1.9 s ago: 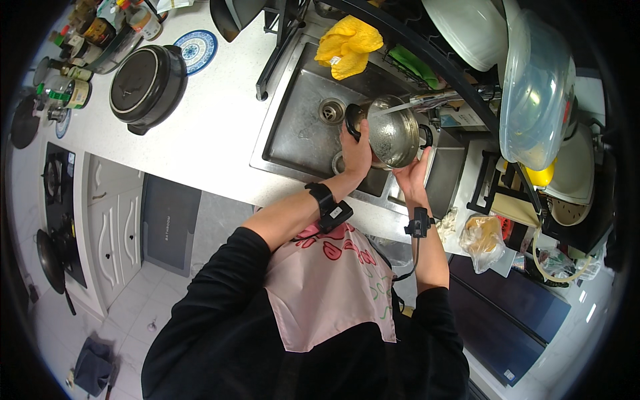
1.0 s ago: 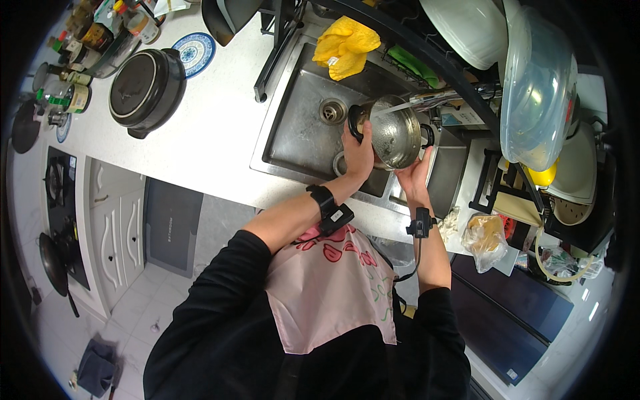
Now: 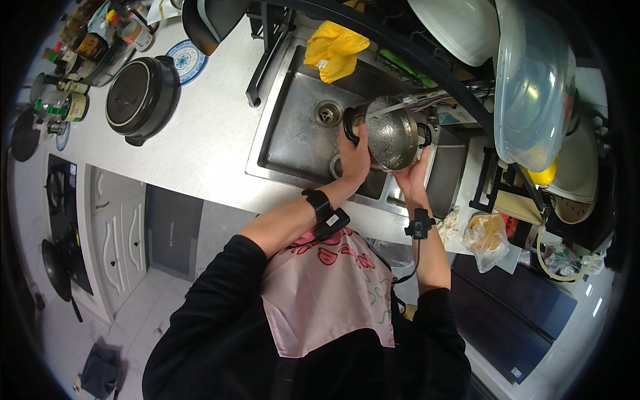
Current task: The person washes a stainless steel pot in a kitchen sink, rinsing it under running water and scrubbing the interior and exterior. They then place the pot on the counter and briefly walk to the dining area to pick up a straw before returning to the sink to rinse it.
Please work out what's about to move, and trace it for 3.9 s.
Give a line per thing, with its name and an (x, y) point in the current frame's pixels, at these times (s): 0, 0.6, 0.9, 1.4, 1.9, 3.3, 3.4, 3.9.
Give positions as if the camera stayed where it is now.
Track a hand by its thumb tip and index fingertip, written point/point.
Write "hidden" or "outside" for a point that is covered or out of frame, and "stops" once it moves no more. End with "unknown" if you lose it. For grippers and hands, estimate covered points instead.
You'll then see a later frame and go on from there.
stainless steel pot with black handles: (388, 134) (389, 134) (389, 134) (393, 135) (385, 134) (394, 167) (394, 167) (406, 169)
left hand: (363, 127)/(353, 117) (363, 126)/(350, 116) (364, 128)/(351, 119) (364, 126)/(357, 121) (351, 120)/(350, 120) (353, 151)/(350, 161) (353, 151)/(351, 161) (362, 151)/(367, 167)
right hand: (429, 147)/(400, 136) (430, 146)/(401, 135) (430, 148)/(402, 136) (439, 145)/(411, 133) (430, 146)/(408, 133) (439, 150)/(425, 159) (440, 151)/(426, 159) (450, 145)/(435, 157)

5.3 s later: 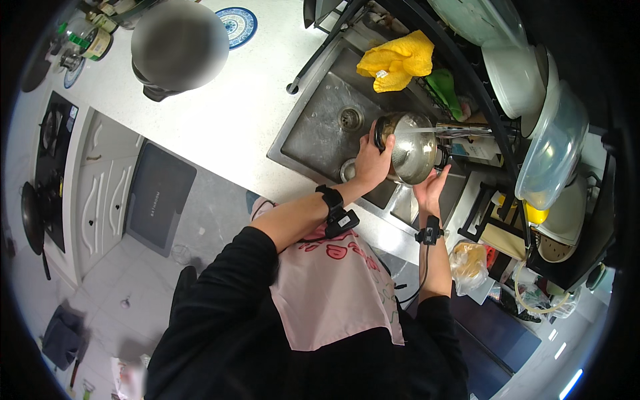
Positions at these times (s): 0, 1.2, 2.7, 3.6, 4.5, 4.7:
right hand: (450, 165)/(422, 150) (449, 167)/(422, 152) (452, 155)/(429, 143) (460, 153)/(440, 140) stops

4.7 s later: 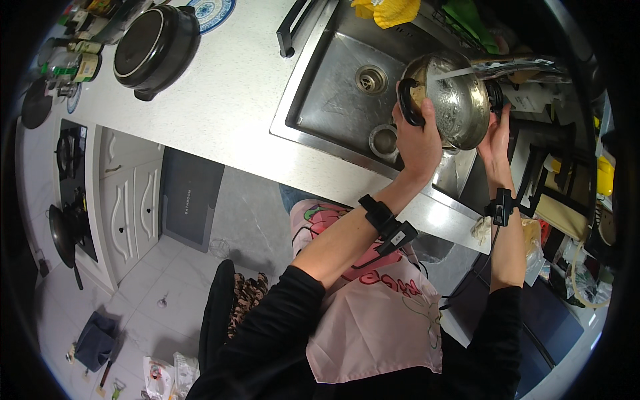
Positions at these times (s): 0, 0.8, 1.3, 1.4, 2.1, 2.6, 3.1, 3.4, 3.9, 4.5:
stainless steel pot with black handles: (449, 102) (445, 101) (445, 102) (444, 103) (445, 103) (442, 104) (439, 106) (434, 109) (423, 111) (420, 111)
left hand: (428, 101)/(400, 84) (423, 99)/(401, 92) (419, 99)/(404, 98) (418, 100)/(402, 99) (425, 111)/(399, 96) (415, 110)/(398, 98) (413, 109)/(406, 101) (405, 111)/(397, 104) (394, 117)/(383, 109) (389, 116)/(376, 109)
right hand: (506, 105)/(477, 94) (504, 105)/(474, 93) (504, 109)/(475, 96) (503, 109)/(474, 96) (503, 107)/(474, 94) (499, 107)/(469, 95) (500, 111)/(470, 97) (493, 113)/(463, 100) (483, 111)/(452, 98) (480, 109)/(449, 98)

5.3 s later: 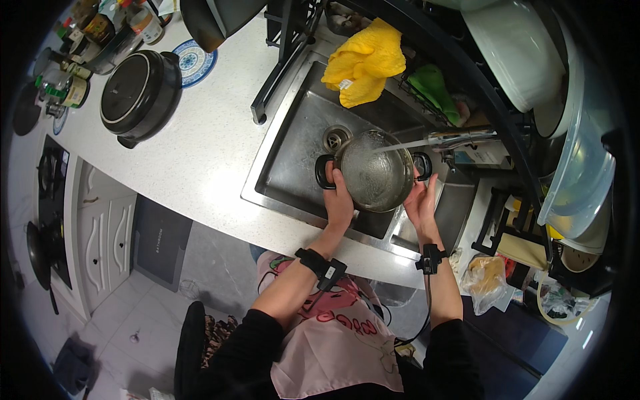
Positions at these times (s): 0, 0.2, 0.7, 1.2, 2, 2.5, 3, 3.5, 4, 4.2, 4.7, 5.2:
stainless steel pot with black handles: (374, 171) (374, 170) (378, 168) (367, 161) (358, 145) (351, 141) (347, 142) (326, 149) (305, 181) (303, 183) (291, 186) (286, 181)
left hand: (338, 170)/(332, 160) (335, 167)/(334, 156) (336, 157)/(339, 149) (324, 138)/(332, 141) (319, 114)/(333, 119) (313, 113)/(324, 116) (307, 116)/(322, 120) (284, 118)/(301, 124) (252, 134)/(272, 144) (254, 131)/(272, 146) (252, 130)/(263, 151) (249, 119)/(258, 146)
right hand: (436, 175)/(407, 163) (437, 179)/(409, 166) (443, 181)/(414, 165) (429, 187)/(407, 180) (421, 195)/(417, 193) (433, 168)/(429, 164) (433, 170)/(428, 165) (419, 158)/(416, 151) (369, 209)/(369, 189) (362, 212)/(365, 193) (353, 212)/(353, 198) (354, 204)/(347, 192)

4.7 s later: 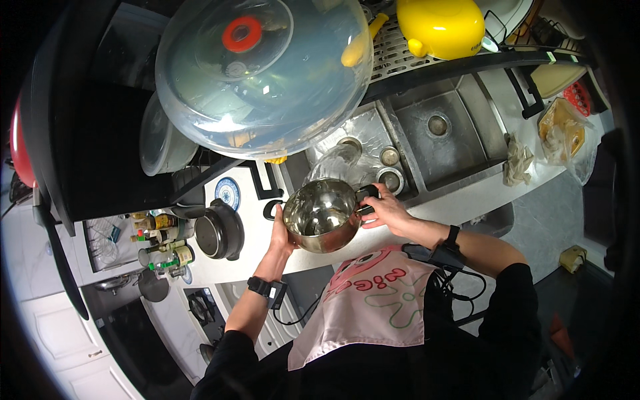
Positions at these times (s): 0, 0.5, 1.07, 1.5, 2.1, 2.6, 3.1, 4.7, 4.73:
stainless steel pot with black handles: (321, 215) (314, 215) (306, 215) (311, 228) (322, 229) stops
left hand: (276, 205)/(300, 206) (268, 203)/(293, 207) (255, 223)/(276, 210) (263, 237)/(283, 226) (271, 238)/(290, 229) (274, 238)/(293, 230) (275, 238)/(295, 231) (279, 232)/(299, 227) (279, 232)/(299, 227)
right hand: (363, 200)/(370, 186) (358, 194)/(360, 186) (420, 167)/(426, 153) (412, 171)/(426, 149) (414, 170)/(426, 152) unknown

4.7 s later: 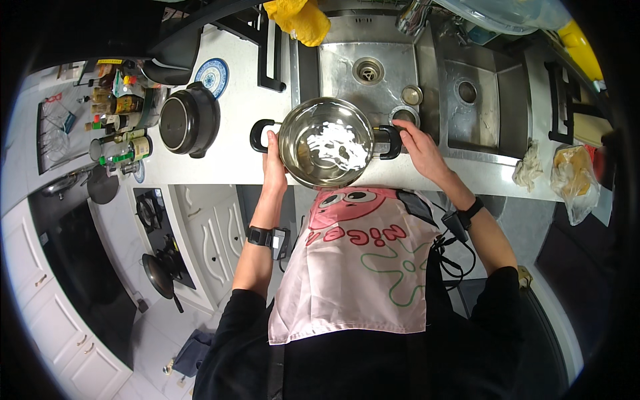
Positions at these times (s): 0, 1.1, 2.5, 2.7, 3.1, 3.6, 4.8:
stainless steel pot with black handles: (326, 143) (332, 138) (328, 77) (330, 85) (333, 116) (300, 131) (349, 133)
left hand: (266, 132)/(290, 134) (275, 120)/(298, 131) (296, 37)/(289, 66) (296, 47)/(291, 78) (281, 91)/(290, 105) (267, 112)/(279, 112) (322, 153)/(320, 126)
right hand: (403, 132)/(396, 122) (400, 147)/(390, 121) (373, 101)/(371, 112) (376, 112)/(377, 125) (389, 150)/(386, 155) (362, 162)/(370, 167) (402, 98)/(412, 108)

